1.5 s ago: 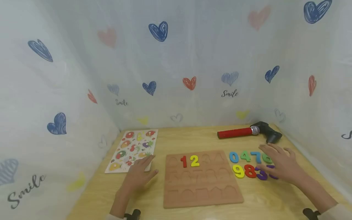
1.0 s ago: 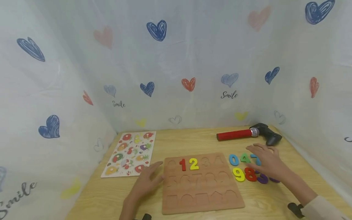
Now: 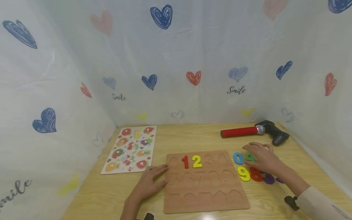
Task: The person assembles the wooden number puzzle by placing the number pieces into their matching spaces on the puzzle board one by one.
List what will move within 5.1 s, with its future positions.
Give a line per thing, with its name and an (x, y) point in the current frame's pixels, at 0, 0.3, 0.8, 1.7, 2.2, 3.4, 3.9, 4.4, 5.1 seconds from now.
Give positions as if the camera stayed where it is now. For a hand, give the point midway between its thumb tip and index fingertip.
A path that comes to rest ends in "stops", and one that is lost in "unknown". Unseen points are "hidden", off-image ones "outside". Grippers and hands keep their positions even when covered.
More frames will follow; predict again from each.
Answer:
blue number 0 piece: (239, 158) (239, 158) (238, 158) (234, 153) (229, 153) (213, 154) (205, 154) (199, 155) (191, 157)
right hand: (244, 157) (241, 158) (237, 161) (234, 157) (228, 157) (213, 158) (204, 158) (198, 159) (190, 160)

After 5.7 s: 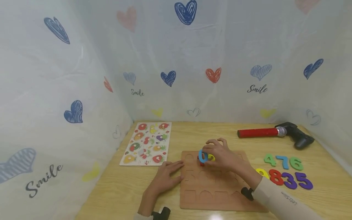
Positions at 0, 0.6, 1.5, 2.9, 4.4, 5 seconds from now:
blue number 0 piece: (203, 156) (198, 157) (191, 157) stops
right hand: (202, 161) (197, 161) (189, 160) (190, 161) (231, 166) (250, 169)

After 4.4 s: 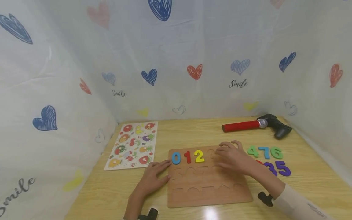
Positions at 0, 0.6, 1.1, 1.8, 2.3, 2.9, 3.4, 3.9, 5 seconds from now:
purple number 3 piece: (271, 168) (271, 168) (271, 168) (271, 168) (270, 169) (271, 169) (271, 165) (265, 161) (245, 155)
right hand: (216, 161) (233, 163) (246, 166) (259, 170) (266, 173) (268, 174) (269, 169) (263, 165) (243, 159)

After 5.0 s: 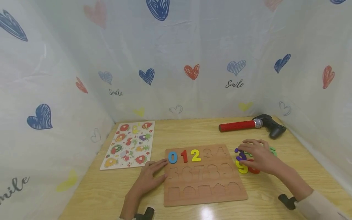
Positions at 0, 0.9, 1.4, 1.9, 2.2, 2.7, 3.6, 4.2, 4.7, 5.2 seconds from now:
purple number 3 piece: (241, 155) (230, 151) (225, 151) (221, 151) (218, 151) (214, 151) (208, 154) stops
right hand: (239, 158) (228, 155) (223, 154) (218, 154) (215, 154) (211, 155) (205, 157) (205, 156) (206, 157) (217, 158)

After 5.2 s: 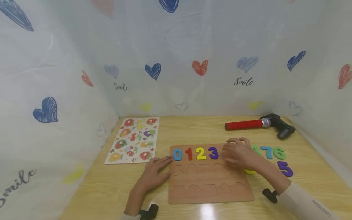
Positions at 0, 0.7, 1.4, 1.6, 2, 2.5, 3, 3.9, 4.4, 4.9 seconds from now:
green number 4 piece: (257, 150) (257, 150) (257, 150) (257, 150) (256, 150) (256, 150) (256, 150) (248, 148) (243, 148) (239, 150)
right hand: (223, 158) (244, 158) (252, 155) (252, 155) (254, 154) (255, 153) (255, 154) (248, 152) (243, 151) (238, 153)

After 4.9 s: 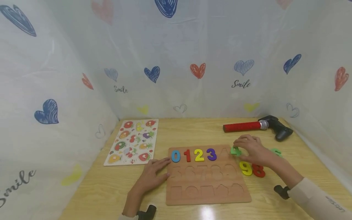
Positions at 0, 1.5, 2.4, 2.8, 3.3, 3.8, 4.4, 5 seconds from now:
green number 4 piece: (236, 151) (226, 153) stops
right hand: (236, 154) (225, 156) (230, 153) (242, 155) (254, 154) (262, 156) (273, 164) (279, 172)

